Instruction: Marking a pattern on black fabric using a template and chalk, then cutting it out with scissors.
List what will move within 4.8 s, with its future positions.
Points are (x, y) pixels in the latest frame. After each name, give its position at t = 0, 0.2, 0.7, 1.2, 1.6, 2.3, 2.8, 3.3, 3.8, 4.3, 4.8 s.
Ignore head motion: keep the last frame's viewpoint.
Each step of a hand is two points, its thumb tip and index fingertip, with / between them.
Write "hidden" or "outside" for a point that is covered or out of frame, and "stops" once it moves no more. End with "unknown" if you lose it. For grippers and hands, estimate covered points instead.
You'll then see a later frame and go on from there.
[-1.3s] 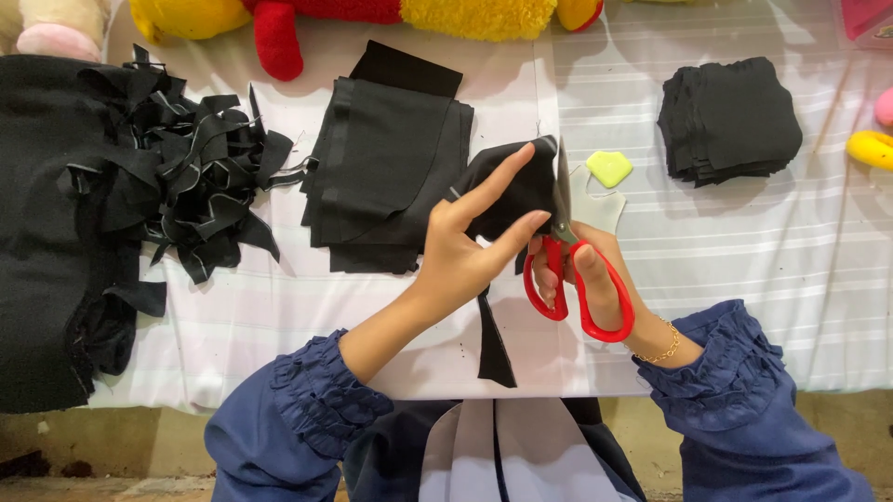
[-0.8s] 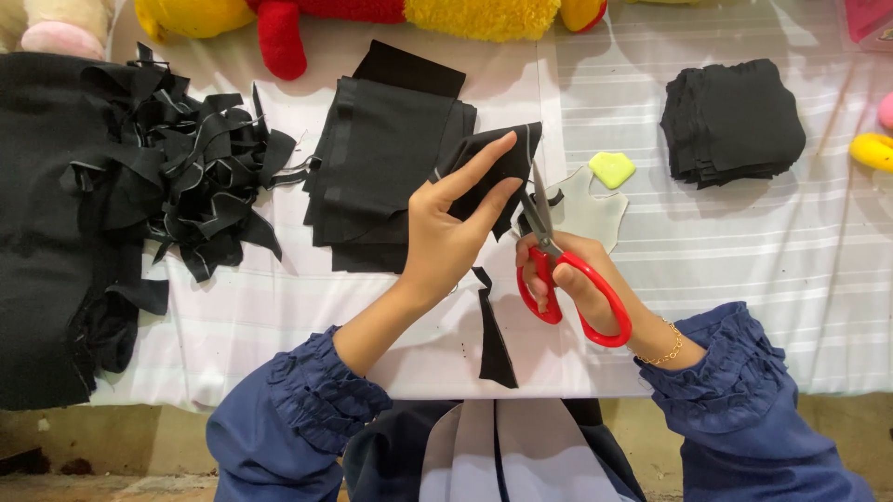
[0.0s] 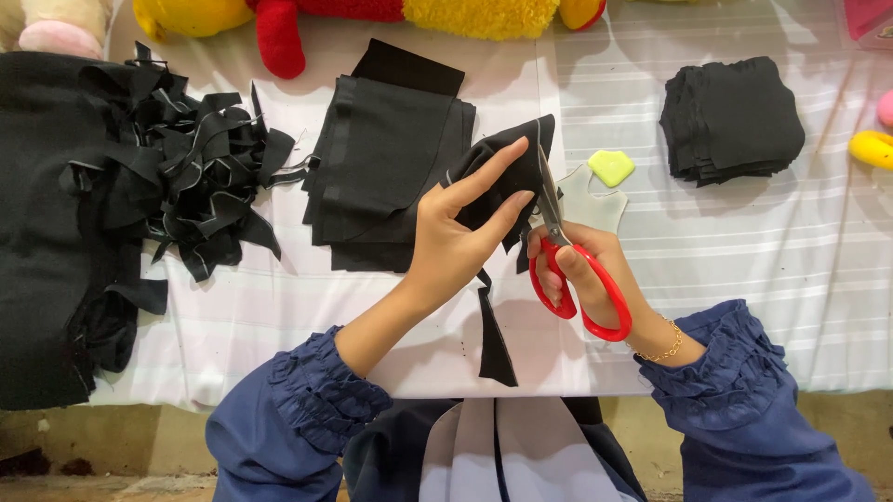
left hand: (527, 195)/(516, 136) (527, 194)/(514, 134) (528, 199)/(511, 130) (531, 201)/(512, 130) (525, 189)/(514, 131) (522, 189)/(506, 128) (525, 192)/(504, 127) (524, 190)/(500, 129) (516, 187)/(505, 126) (519, 190)/(497, 124) (520, 193)/(496, 125)

